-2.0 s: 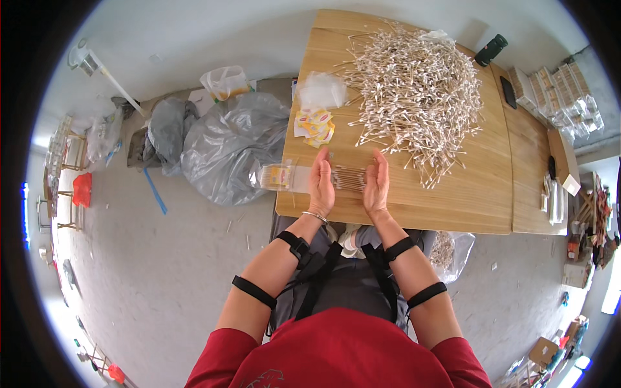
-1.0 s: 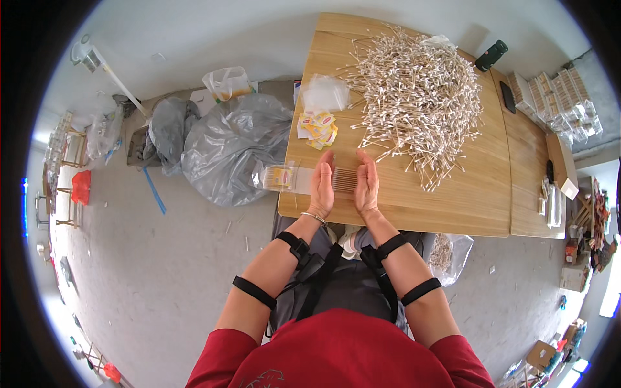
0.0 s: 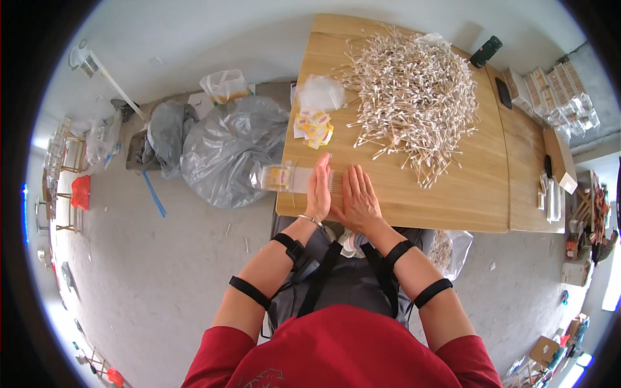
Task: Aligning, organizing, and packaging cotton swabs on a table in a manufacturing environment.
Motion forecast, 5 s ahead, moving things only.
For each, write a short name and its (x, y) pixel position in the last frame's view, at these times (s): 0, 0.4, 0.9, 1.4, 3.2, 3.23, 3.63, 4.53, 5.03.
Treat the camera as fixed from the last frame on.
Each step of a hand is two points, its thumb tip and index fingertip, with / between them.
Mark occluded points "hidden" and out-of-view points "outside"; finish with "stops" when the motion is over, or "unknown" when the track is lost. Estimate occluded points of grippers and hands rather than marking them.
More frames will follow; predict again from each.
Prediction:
single cotton swab: hidden hidden hidden hidden hidden hidden hidden (356, 144) (342, 156)
left hand: (317, 164)/(326, 154) (334, 193)/(329, 175) (346, 220)/(337, 190) (353, 219)/(338, 184) (352, 205)/(337, 177) (351, 203)/(337, 177) (338, 198)/(336, 174) (352, 145)/(346, 145) (331, 159)/(329, 159)

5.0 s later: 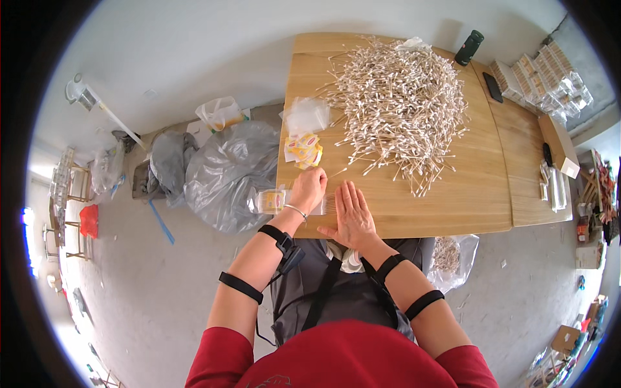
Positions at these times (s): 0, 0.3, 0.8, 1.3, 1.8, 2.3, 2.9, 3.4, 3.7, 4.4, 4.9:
aligned bundle of cotton swabs: hidden (332, 202) (329, 204) (319, 201) (309, 202) (310, 202) (300, 202) (290, 202) (283, 200) (277, 201) (276, 199)
small clear bag with yellow label: (270, 201) (270, 201) (270, 201) (270, 201) (270, 201) (270, 201) (282, 201) (283, 201) (281, 200) (275, 201) (273, 199)
single cotton swab: (335, 175) (330, 190) hidden hidden hidden hidden hidden hidden hidden hidden hidden
left hand: (324, 178)/(322, 179) (325, 188)/(323, 189) (317, 192)/(318, 178) (301, 182)/(311, 171) (290, 185)/(300, 173) (295, 189)/(302, 177) (267, 194)/(256, 181) (266, 191)/(271, 182) (249, 189)/(265, 180) (251, 193)/(269, 180) (269, 207)/(263, 193)

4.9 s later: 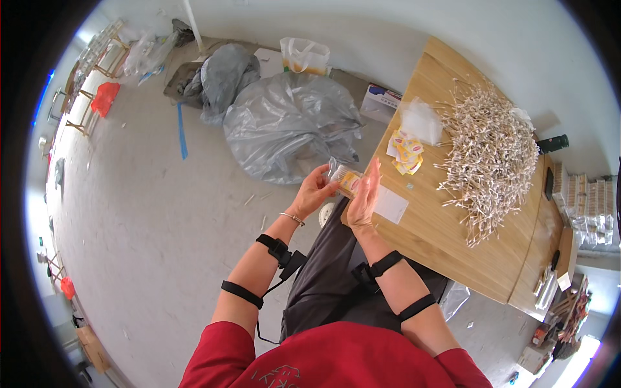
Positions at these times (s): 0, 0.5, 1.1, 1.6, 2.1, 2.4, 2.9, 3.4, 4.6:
small loose bunch of cotton swabs: hidden hidden hidden hidden hidden (452, 204) (426, 213) (423, 220) (424, 219)
left hand: (337, 184)/(332, 165) (326, 170)/(328, 163) (342, 165)/(347, 170) (332, 162)/(336, 168) (358, 183)/(359, 167) (414, 218)/(424, 204) (415, 217)/(427, 207) (418, 218)/(421, 214) (407, 189)/(408, 185)
right hand: (365, 178)/(374, 159) (364, 175)/(372, 158) (362, 175)/(370, 158) (391, 180)/(393, 167) (475, 238)/(484, 236) (439, 220)/(449, 208) (449, 209)/(454, 194) (439, 214)/(449, 201) (437, 224)/(439, 222)

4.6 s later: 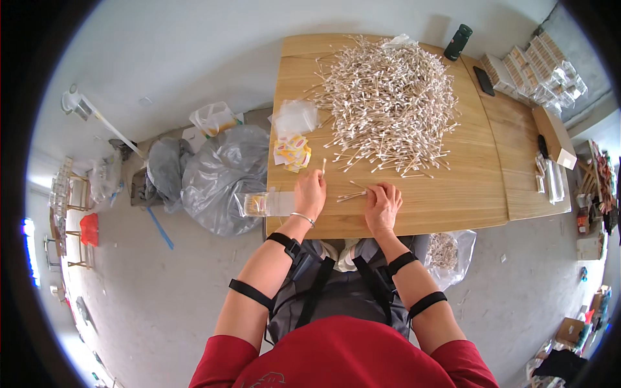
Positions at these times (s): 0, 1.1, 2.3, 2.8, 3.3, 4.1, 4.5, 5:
small loose bunch of cotton swabs: (353, 195) (350, 196) (347, 202) (348, 202) (339, 201) (347, 202) stops
left hand: (322, 179)/(321, 175) (335, 204)/(335, 201) (336, 204)/(336, 193) (338, 206)/(338, 203) (340, 207)/(335, 188) (341, 208)/(336, 189) (341, 209)/(337, 193) (344, 211)/(338, 189)
right hand: (369, 192)/(371, 189) (373, 189)/(376, 185) (357, 221)/(383, 193) (390, 199)/(387, 191) (342, 184)/(341, 173) (361, 183)/(363, 173) (351, 178)/(352, 173) (348, 165)/(344, 156)

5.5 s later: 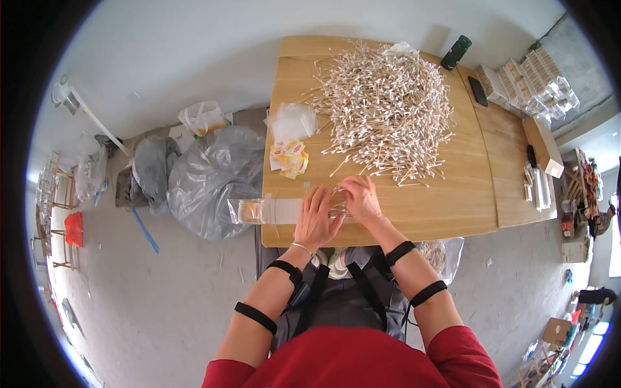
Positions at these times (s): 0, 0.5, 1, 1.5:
left hand: (340, 214)/(330, 191) (343, 216)/(338, 196) (343, 217)/(339, 199) (341, 215)/(330, 189)
right hand: (346, 191)/(341, 185) (359, 183)/(361, 177) (344, 169)/(340, 165) (341, 194)/(338, 192)

